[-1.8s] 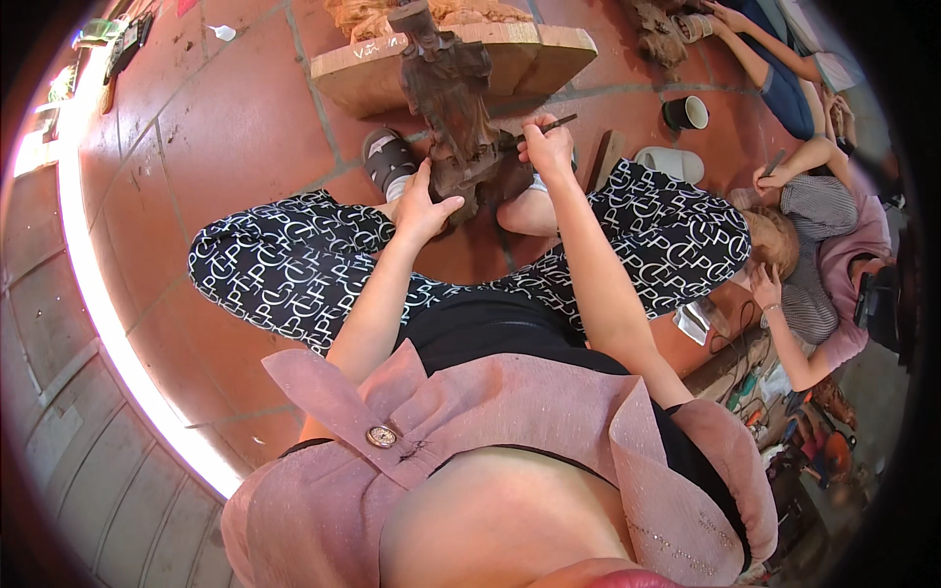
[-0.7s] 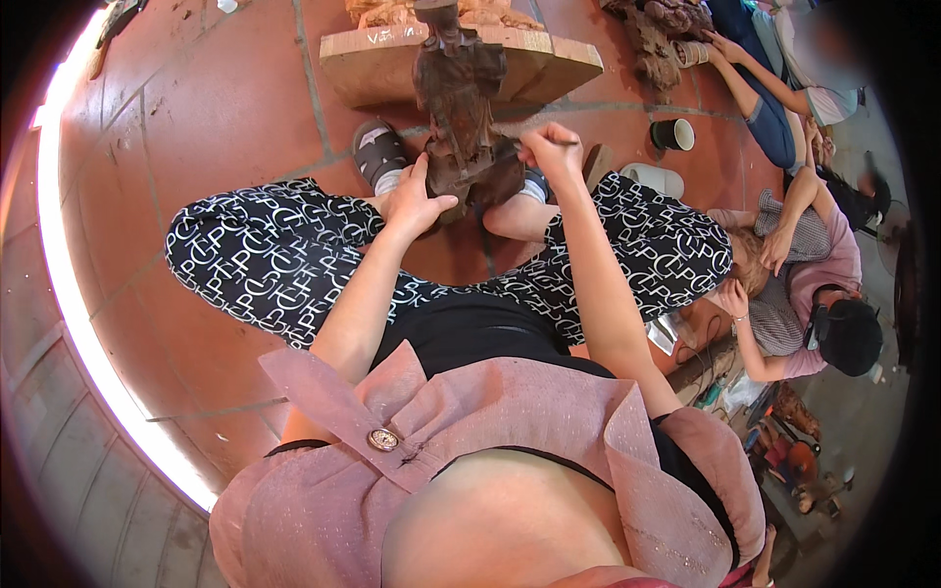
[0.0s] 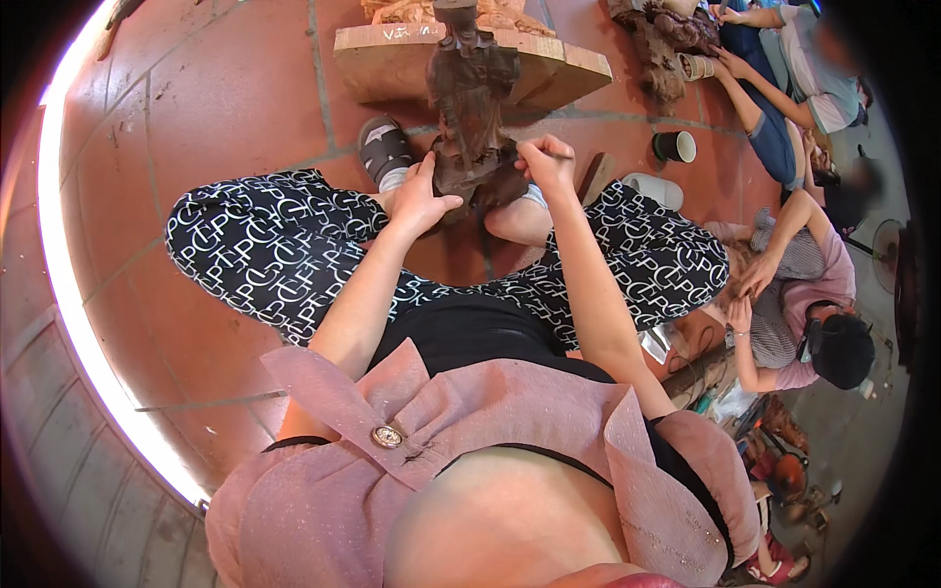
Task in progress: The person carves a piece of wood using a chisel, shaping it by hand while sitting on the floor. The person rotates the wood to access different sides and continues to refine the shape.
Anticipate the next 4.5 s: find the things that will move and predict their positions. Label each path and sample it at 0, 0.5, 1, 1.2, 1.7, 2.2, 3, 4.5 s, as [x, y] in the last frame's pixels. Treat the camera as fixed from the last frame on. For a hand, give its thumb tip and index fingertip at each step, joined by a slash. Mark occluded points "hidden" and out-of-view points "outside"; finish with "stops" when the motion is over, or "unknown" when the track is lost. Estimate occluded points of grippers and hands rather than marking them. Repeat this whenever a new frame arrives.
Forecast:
dark wooden statue: [472, 112] [469, 118] [449, 113] [443, 112] [443, 106] [453, 104] [444, 108] [494, 129]
flat metal chisel: [544, 153] [559, 147] [513, 142] [511, 142] [508, 132] [507, 129] [517, 127] [582, 37]
left hand: [458, 201]/[427, 154] [470, 134]/[433, 112] [448, 129]/[439, 109] [437, 112]/[432, 100] [411, 92]/[428, 96] [418, 92]/[435, 94] [407, 81]/[442, 78] outside
right hand: [523, 147]/[526, 154] [555, 133]/[546, 133] [499, 129]/[494, 127] [499, 123]/[486, 121] [492, 110]/[470, 109] [491, 108]/[467, 109] [507, 112]/[491, 113] [541, 45]/[540, 34]

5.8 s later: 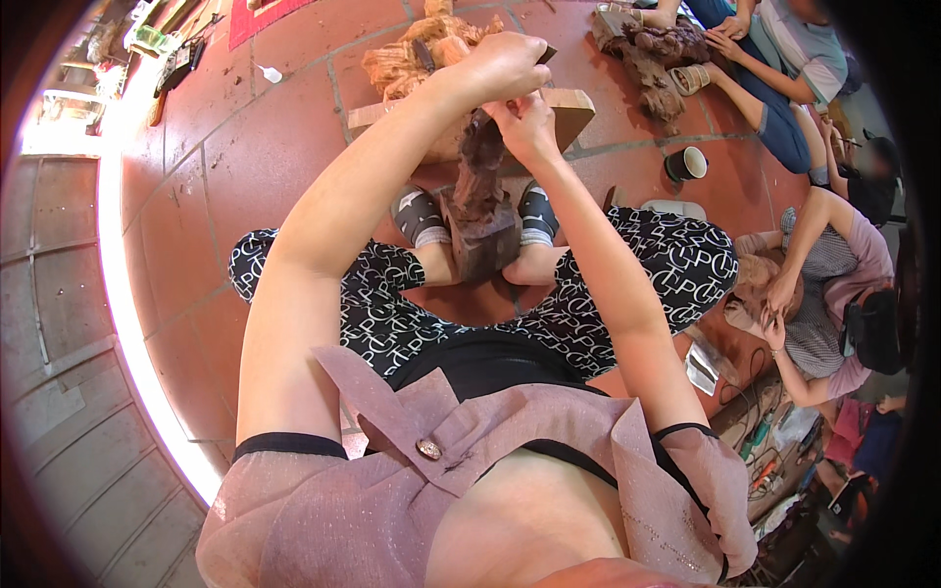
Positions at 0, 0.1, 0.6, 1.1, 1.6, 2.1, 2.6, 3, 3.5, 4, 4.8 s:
flat metal chisel: [526, 79] [524, 80] [522, 76] [517, 72] [595, 111] [554, 107] [529, 77] [520, 77] [550, 75] [516, 88] [523, 89]
left hand: [544, 73]/[528, 64] [541, 73]/[524, 66] [538, 65]/[515, 73] [535, 59]/[508, 73] [446, 85]/[436, 90] [478, 131]/[458, 134] [490, 144]/[454, 122] [492, 145]/[456, 122] [510, 58]/[488, 32] [546, 72]/[537, 64] [545, 72]/[540, 57]
right hand: [487, 103]/[499, 95] [481, 103]/[494, 99] [480, 104]/[490, 100] [476, 101]/[483, 93] [560, 110]/[562, 112] [526, 113]/[525, 117] [498, 100]/[504, 105] [493, 101]/[505, 111] [516, 91]/[515, 92] [494, 105]/[503, 109] [495, 103]/[503, 104]

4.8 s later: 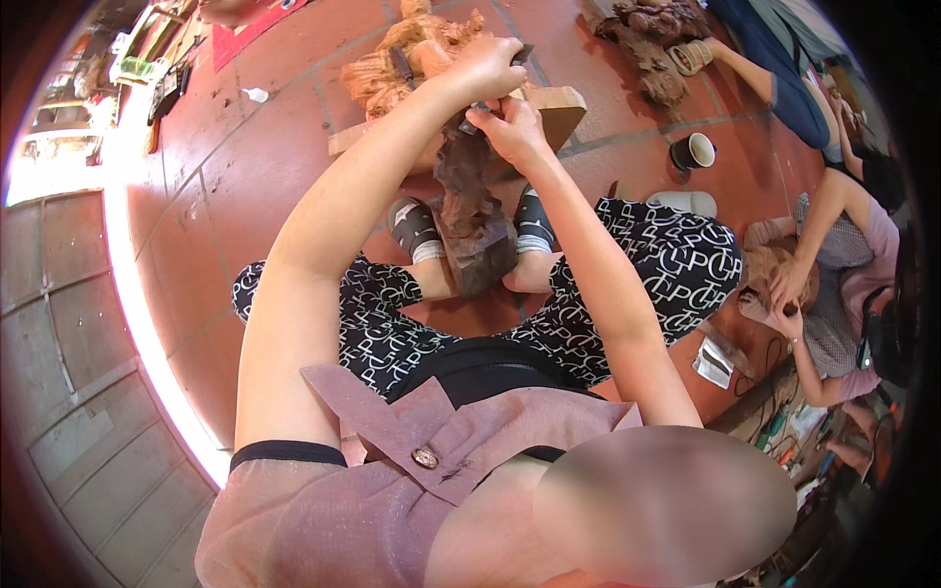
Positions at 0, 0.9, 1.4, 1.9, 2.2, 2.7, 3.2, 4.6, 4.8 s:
flat metal chisel: [497, 91] [480, 79] [490, 70] [497, 100] [510, 95] [518, 78] [526, 87] [505, 89] [508, 90]
left hand: [518, 70]/[512, 54] [501, 72]/[507, 61] [503, 70]/[509, 58] [524, 82]/[525, 62] [524, 84]/[528, 61] [511, 63]/[510, 35] [466, 166]/[434, 141] [481, 176]/[442, 140] [478, 174]/[443, 139]
right hand: [468, 111]/[478, 110] [452, 111]/[463, 116] [453, 110]/[464, 115] [464, 114]/[472, 111] [474, 118]/[478, 115] [486, 101]/[494, 91] [488, 106]/[496, 120] [475, 117]/[477, 119] [476, 113]/[474, 119]

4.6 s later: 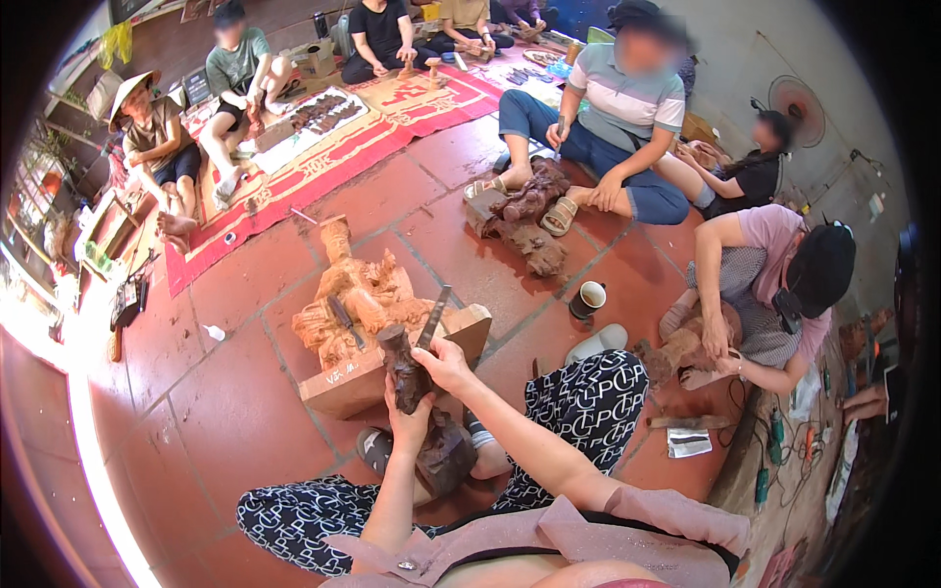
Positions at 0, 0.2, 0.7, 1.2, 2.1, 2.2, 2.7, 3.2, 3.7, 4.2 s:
flat metal chisel: [432, 322] [434, 323] [419, 316] [421, 320] [426, 321] [424, 321] [416, 315] stops
left hand: [430, 397]/[391, 373] [427, 395]/[392, 372] [420, 393]/[410, 377] [419, 392]/[408, 378] [416, 393]/[399, 375] [419, 394]/[401, 375] [422, 391]/[410, 376] [428, 388]/[413, 364] [415, 386]/[403, 365] [413, 388]/[403, 369]
right hand: [415, 352]/[417, 352] [415, 349]/[415, 352] [406, 350]/[413, 349] [402, 351]/[407, 354] [406, 350]/[407, 354] [404, 349]/[405, 354] [399, 348]/[402, 351] stops

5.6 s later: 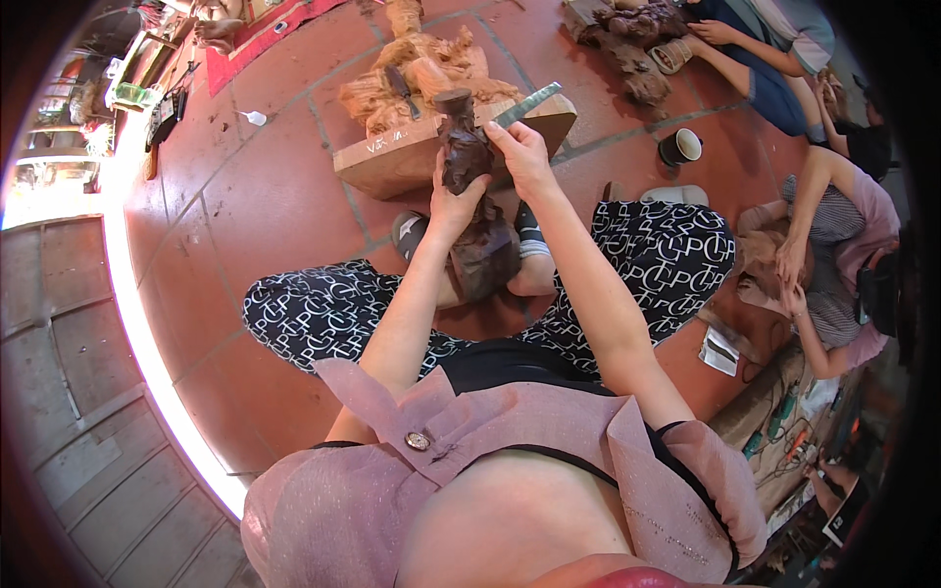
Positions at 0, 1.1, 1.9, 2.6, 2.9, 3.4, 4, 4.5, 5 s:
flat metal chisel: [520, 109] [521, 104] [522, 116] [520, 116] [525, 117] [525, 116] [530, 113] [524, 129] [518, 127]
left hand: [485, 181]/[450, 151] [485, 183]/[453, 151] [523, 199]/[481, 146] [526, 206]/[485, 151] [523, 195]/[478, 136] [519, 198]/[474, 139] [515, 199]/[480, 139] [510, 210]/[474, 148] [510, 205]/[477, 145]
right hand: [489, 126]/[493, 141] [485, 126]/[490, 140] [484, 130]/[488, 144] [483, 127]/[492, 138] [487, 131]/[497, 142] [489, 127]/[491, 139] [489, 125]/[497, 139] [485, 139]/[489, 154] [468, 140]/[477, 160]

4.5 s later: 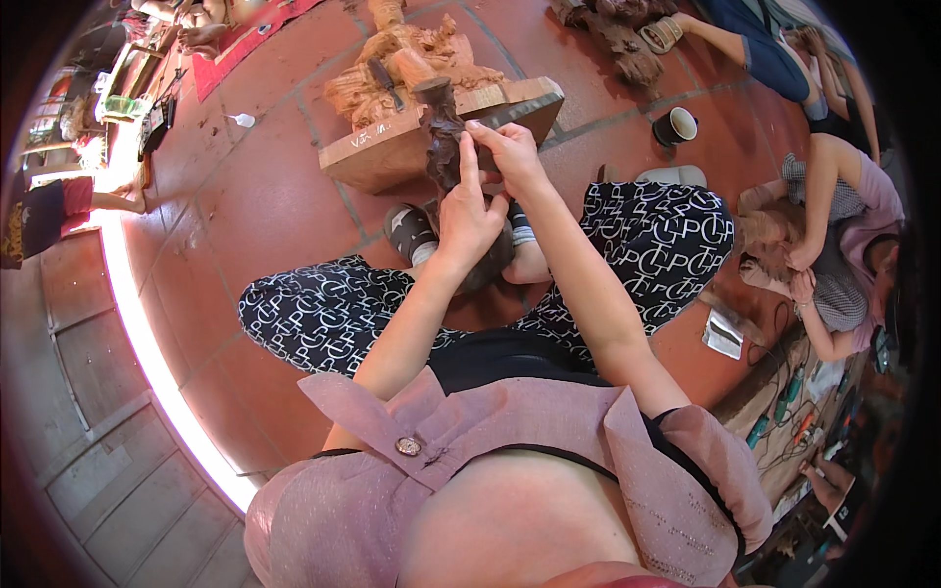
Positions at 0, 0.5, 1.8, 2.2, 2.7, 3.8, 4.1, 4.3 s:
flat metal chisel: [510, 113] [504, 111] [493, 106] [488, 108] [497, 111] [487, 108] [495, 103] [521, 119]
left hand: [499, 196]/[459, 135] [498, 191]/[461, 132] [486, 191]/[455, 135] [487, 189]/[459, 135] [482, 188]/[454, 132] [487, 190]/[455, 135] [493, 191]/[466, 133] [506, 191]/[482, 128]
right hand: [471, 125]/[476, 140] [453, 127]/[464, 147] [456, 127]/[468, 140] [447, 130]/[465, 143] [451, 131]/[470, 144] [447, 130]/[464, 141] [456, 125]/[471, 135] [480, 131]/[491, 149]

